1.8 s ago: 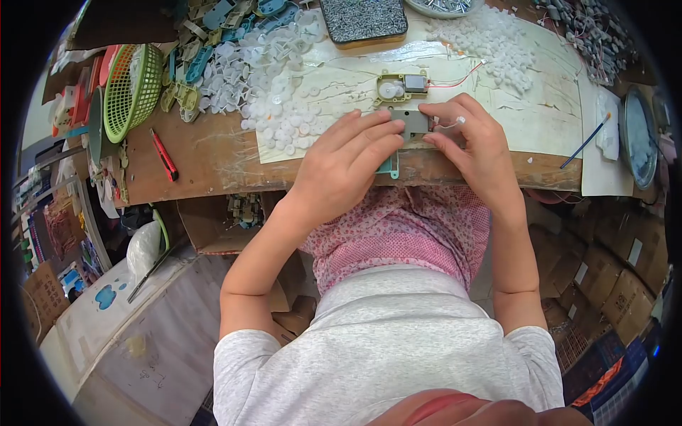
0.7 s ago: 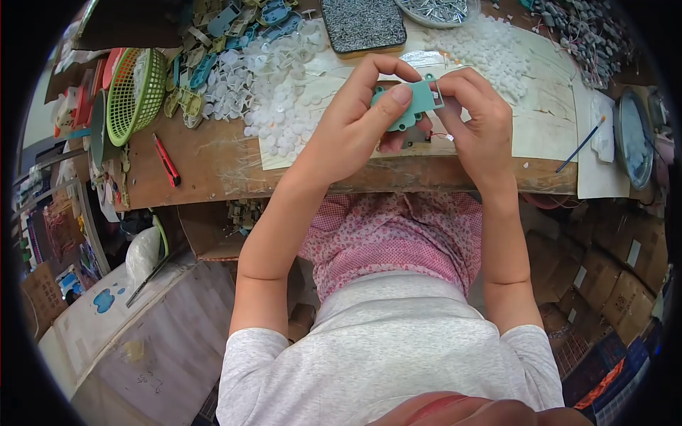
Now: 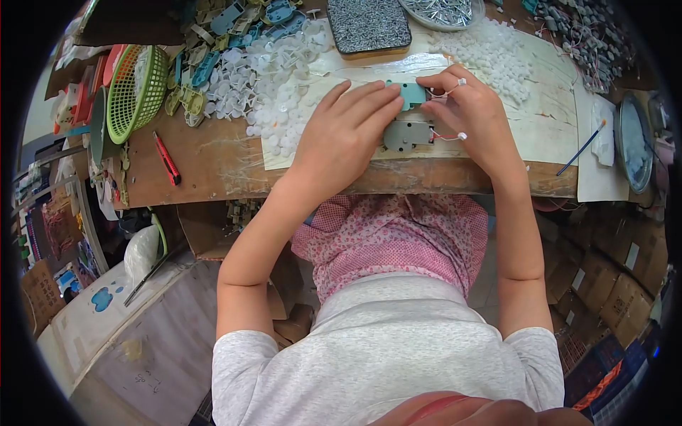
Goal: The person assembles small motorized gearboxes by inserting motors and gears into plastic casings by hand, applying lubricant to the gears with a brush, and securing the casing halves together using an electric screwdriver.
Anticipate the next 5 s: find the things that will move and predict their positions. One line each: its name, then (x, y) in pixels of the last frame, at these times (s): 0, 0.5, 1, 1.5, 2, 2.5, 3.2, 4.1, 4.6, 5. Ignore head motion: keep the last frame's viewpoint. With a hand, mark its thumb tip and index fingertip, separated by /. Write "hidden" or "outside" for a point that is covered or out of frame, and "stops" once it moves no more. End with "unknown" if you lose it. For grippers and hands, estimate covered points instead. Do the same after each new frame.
mint green gearbox cover: (409, 95) (405, 93) (405, 93) (405, 93) (405, 93) (398, 96) (396, 98) (396, 98) (396, 98) (395, 84)
olive gearbox base with motor and gears: (418, 105) (408, 103) (408, 103) (408, 103) (408, 103) (400, 108) (396, 112) (396, 112) (396, 112) (396, 94)
left hand: (378, 128)/(394, 103) (361, 27)/(367, 14) (358, 23)/(354, 17) (398, 115)/(392, 108) (377, 58)/(368, 55) (360, 33)/(352, 25) (353, 26)/(353, 26) (395, 162)/(396, 158) (385, 119)/(384, 99) (392, 100)/(388, 70)
right hand: (428, 103)/(424, 82) (403, 31)/(400, 15) (387, 24)/(391, 22) (379, 25)/(387, 21) (408, 68)/(407, 61) (409, 79)/(410, 72) (386, 27)/(387, 23) (418, 114)/(417, 106) unknown

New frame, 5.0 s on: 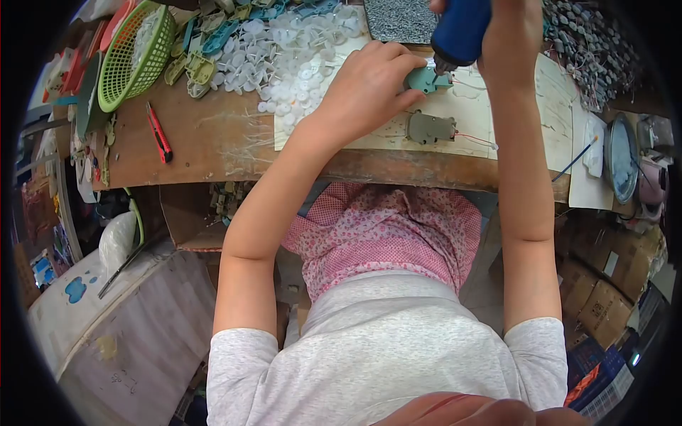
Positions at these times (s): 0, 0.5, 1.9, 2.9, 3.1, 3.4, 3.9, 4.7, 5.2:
gray gearbox with wire: (430, 129) (430, 129) (432, 129) (428, 127) (427, 128) (428, 126) (427, 126) (285, 205) hidden
mint green gearbox cover: (425, 79) (427, 77) (428, 79) (428, 79) (428, 79) (428, 79) (428, 79) (297, 195) hidden
olive gearbox base with motor and gears: (428, 87) (431, 86) (429, 90) (429, 90) (429, 90) (429, 90) (429, 90) (312, 199) hidden
blue electric screwdriver: (462, 28) (473, 24) (555, 61) (569, 102) (571, 109) (572, 109) (563, 84) outside outside
left hand: (419, 93)/(420, 65) (418, 93)/(421, 65) (416, 146)/(423, 113) (417, 143)/(422, 113) (413, 142)/(414, 115) (414, 141)/(420, 113) (417, 145)/(414, 116) (267, 179)/(259, 202) (218, 206)/(214, 189)
right hand: outside outside (572, 109)/(504, 23) (576, 196)/(516, 66) (567, 195)/(508, 54) (576, 192)/(514, 44) (580, 177)/(492, 37) outside (514, 16)/(521, 8)

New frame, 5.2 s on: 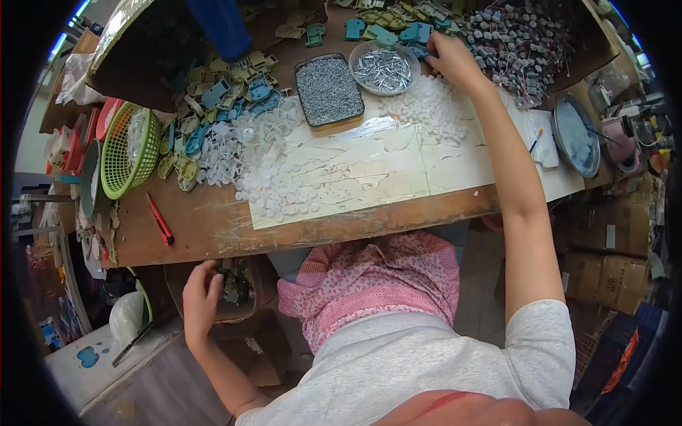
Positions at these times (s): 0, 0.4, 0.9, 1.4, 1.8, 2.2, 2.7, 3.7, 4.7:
teal casing half: hidden hidden hidden hidden hidden hidden hidden (394, 163) (367, 185)
left hand: (217, 279)/(212, 265) (286, 247)/(295, 232) (396, 40)/outside (322, 146)/(325, 109) (276, 181)/(279, 156) (279, 192)/(282, 171) (305, 189)/(312, 172) (342, 167)/(340, 137) (351, 167)/(356, 159)
right hand: (430, 54)/(434, 44) (457, 44)/(469, 37) (462, 55)/(464, 41) (452, 54)/(467, 39) (450, 51)/(466, 35) (455, 45)/(467, 33) (447, 43)/(449, 26) (388, 164)/(378, 146) (387, 170)/(374, 154)

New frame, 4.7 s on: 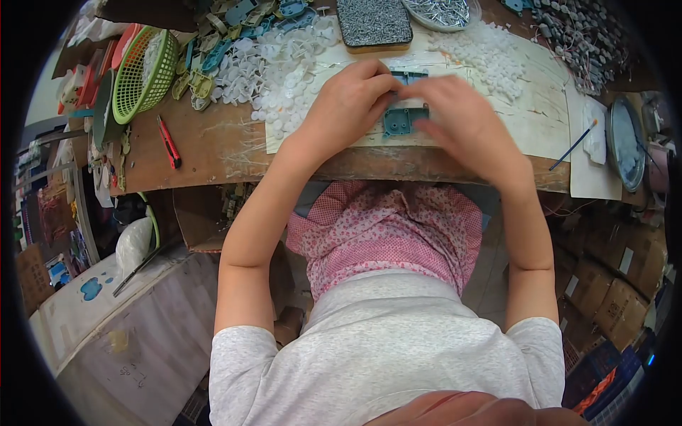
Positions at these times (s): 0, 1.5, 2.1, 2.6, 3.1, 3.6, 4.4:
light blue casing half: (409, 81) (398, 90) (408, 88) stops
left hand: (389, 97)/(396, 89) (408, 50)/(419, 39) (400, 125)/(396, 117) (396, 129)/(401, 122) unknown
right hand: (431, 107)/(419, 86) (414, 85)/(415, 76) (430, 92)/(430, 79) (459, 102)/(458, 93) unknown

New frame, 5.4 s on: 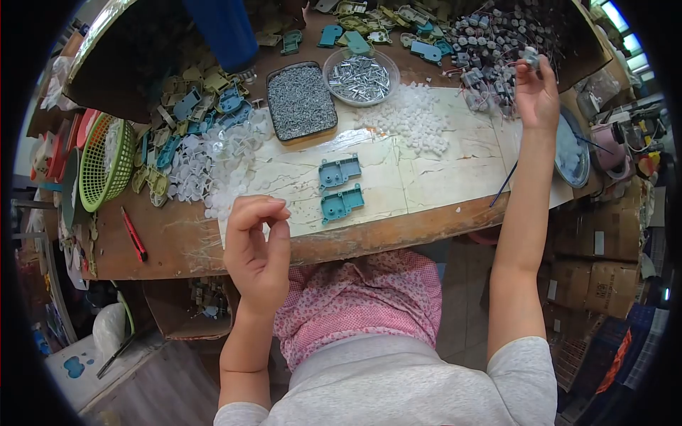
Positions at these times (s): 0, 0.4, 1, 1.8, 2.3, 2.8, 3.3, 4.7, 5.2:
small motor with wires: (530, 58) (398, 152) (337, 182) (329, 219) (343, 238) (360, 164) (345, 167) stops
small motor with wires: hidden (390, 132) (321, 196) (320, 225) (317, 234) (277, 209) (290, 210) (353, 233) (364, 197)
left hand: (282, 224)/(275, 204) (379, 172)/(371, 122) (334, 186)/(341, 162) (335, 232)/(339, 193) (335, 227)/(334, 213) (283, 206)/(291, 208) (287, 219)/(296, 195) (345, 244)/(340, 231) (333, 240)/(330, 219)
right hand: (544, 62)/(536, 57) (391, 164)/(401, 125) (374, 208)/(360, 193) (335, 207)/(321, 149) (348, 236)/(324, 213) (363, 179)/(363, 161) (363, 172)/(352, 152) (412, 227)/(389, 207) (375, 211)/(368, 197)

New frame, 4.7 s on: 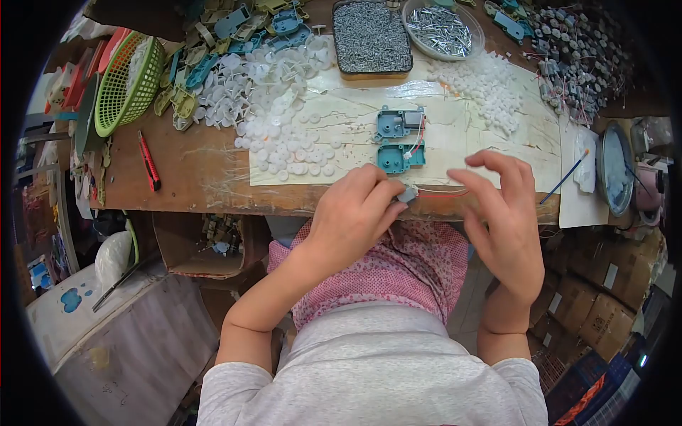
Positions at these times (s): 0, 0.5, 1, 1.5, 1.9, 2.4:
small motor with wires: (406, 194) (429, 158) (415, 155) (415, 155) (415, 155) hidden
left hand: (396, 205)/(396, 189) (384, 197)/(388, 173) (369, 201)/(353, 198) (302, 256)/(280, 235) (299, 269)/(292, 273) unknown
right hand: (477, 205)/(463, 178) (439, 176)/(437, 159) (478, 180)/(486, 157) (354, 246)/(342, 222) (349, 240)/(356, 235) (336, 243)/(339, 239)

